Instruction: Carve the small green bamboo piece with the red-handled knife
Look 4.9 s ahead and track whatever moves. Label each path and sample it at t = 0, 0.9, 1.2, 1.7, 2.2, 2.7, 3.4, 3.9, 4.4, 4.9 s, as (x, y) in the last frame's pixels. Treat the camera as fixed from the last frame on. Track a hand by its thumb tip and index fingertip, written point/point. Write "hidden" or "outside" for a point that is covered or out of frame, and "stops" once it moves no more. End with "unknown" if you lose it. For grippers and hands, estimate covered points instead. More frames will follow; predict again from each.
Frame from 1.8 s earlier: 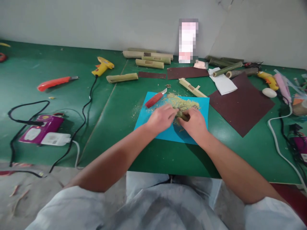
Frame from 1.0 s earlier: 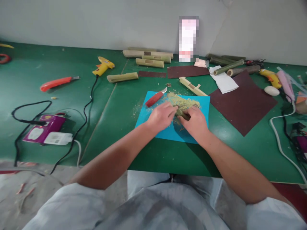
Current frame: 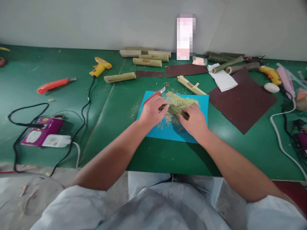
left hand: (168, 104)/(170, 107) (168, 104)/(170, 104) (167, 105)/(170, 103) (166, 107)/(167, 105) (169, 111)/(166, 111) (169, 110)/(167, 109) (172, 112)/(169, 110) (170, 111)/(166, 110) (164, 101)/(161, 105) (166, 106)/(164, 105)
right hand: (178, 114)/(181, 117) (178, 115)/(180, 116) (178, 115)/(180, 116) (179, 114)/(178, 111) (180, 115)/(177, 110) (180, 114)/(177, 110) (180, 114)/(177, 110) (179, 115)/(177, 111) (180, 113)/(179, 112) (181, 117)/(180, 113)

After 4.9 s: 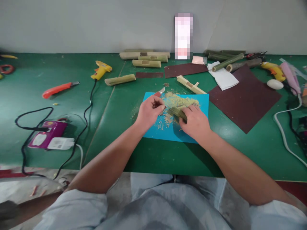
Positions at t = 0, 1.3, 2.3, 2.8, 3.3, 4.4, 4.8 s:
small dark sandpaper scrap: (159, 103) (170, 112) (167, 110) (169, 107) hidden hidden hidden
left hand: (165, 107)/(163, 105) (175, 116)/(173, 109) (171, 110)/(172, 110) (170, 108)/(171, 107) (171, 110)/(175, 101) (168, 105)/(167, 108) (172, 108)/(170, 109)
right hand: (181, 117)/(180, 113) (177, 120)/(176, 111) (177, 120)/(176, 111) (177, 120)/(177, 111) (177, 118)/(176, 114) (177, 115)/(177, 105) (179, 114)/(178, 103)

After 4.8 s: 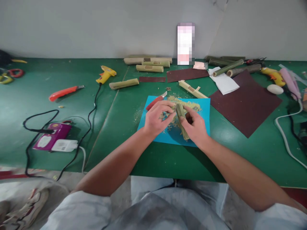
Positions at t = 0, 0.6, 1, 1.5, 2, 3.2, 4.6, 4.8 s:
left hand: (174, 112)/(172, 113) (169, 109)/(170, 107) (172, 111)/(170, 108) (172, 110)/(170, 104) (173, 112)/(167, 94) (173, 111)/(166, 92) stops
right hand: (180, 117)/(180, 107) (179, 118)/(180, 108) (178, 121)/(178, 108) (178, 121)/(177, 109) (178, 122)/(177, 110) (179, 121)/(176, 111) stops

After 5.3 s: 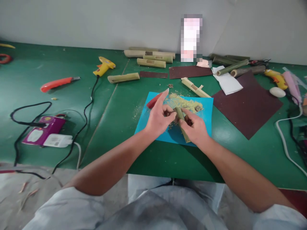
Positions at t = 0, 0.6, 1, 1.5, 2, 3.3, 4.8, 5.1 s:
small green bamboo piece: (182, 121) (182, 121) (182, 122) (183, 122) (182, 121) (190, 107) (183, 103) (182, 102)
small dark sandpaper scrap: (174, 112) (174, 112) (173, 109) (167, 101) (173, 108) (174, 115) (178, 117) (178, 119)
left hand: (175, 111)/(168, 90) (175, 111)/(169, 89) (174, 109)/(167, 87) (166, 99)/(164, 90) (174, 106)/(175, 103) (176, 110)/(175, 100) (178, 116)/(176, 112) (180, 117)/(180, 115)
right hand: (180, 121)/(177, 111) (181, 120)/(178, 110) (181, 120)/(177, 110) (182, 117)/(179, 108) (182, 115)/(178, 107) (190, 108)/(197, 104) (184, 116)/(184, 114) (183, 116)/(183, 113)

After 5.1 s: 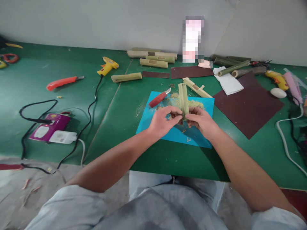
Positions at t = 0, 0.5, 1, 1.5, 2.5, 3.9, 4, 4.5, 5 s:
small green bamboo piece: (184, 102) (187, 98) (189, 99) (189, 99) (189, 99) (179, 110) (179, 111) (180, 116) (180, 112)
small dark sandpaper scrap: (179, 118) (179, 117) (179, 115) (178, 116) (179, 117) (174, 114) (174, 115) (172, 113) (172, 113)
right hand: (184, 115)/(184, 113) (182, 115)/(183, 111) (182, 114)/(184, 111) (183, 113)/(184, 110) (183, 113)/(183, 111) (180, 120)/(181, 113) (179, 123)/(180, 115) (182, 127)/(178, 111) (184, 126)/(180, 111)

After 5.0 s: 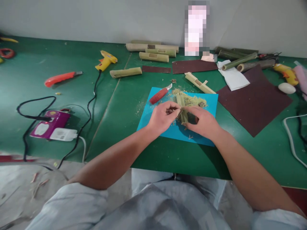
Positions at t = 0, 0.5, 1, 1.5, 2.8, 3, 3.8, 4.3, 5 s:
small dark sandpaper scrap: (174, 110) (176, 110) (179, 115) (177, 115) (178, 105) (177, 105) (176, 110) (176, 110) (172, 106)
left hand: (179, 110)/(180, 110) (180, 112)/(183, 109) (182, 117)/(184, 114) (180, 117)/(181, 116) (180, 108)/(180, 102) (178, 108)/(179, 101) (180, 111)/(179, 110) (179, 112)/(180, 109) (177, 108)/(177, 103)
right hand: (186, 123)/(182, 108) (187, 123)/(182, 108) (185, 119)/(182, 108) (184, 120)/(181, 108) (182, 121)/(180, 106) (183, 121)/(180, 107) (183, 121)/(181, 107) (183, 121)/(181, 106) (193, 108)/(189, 101)

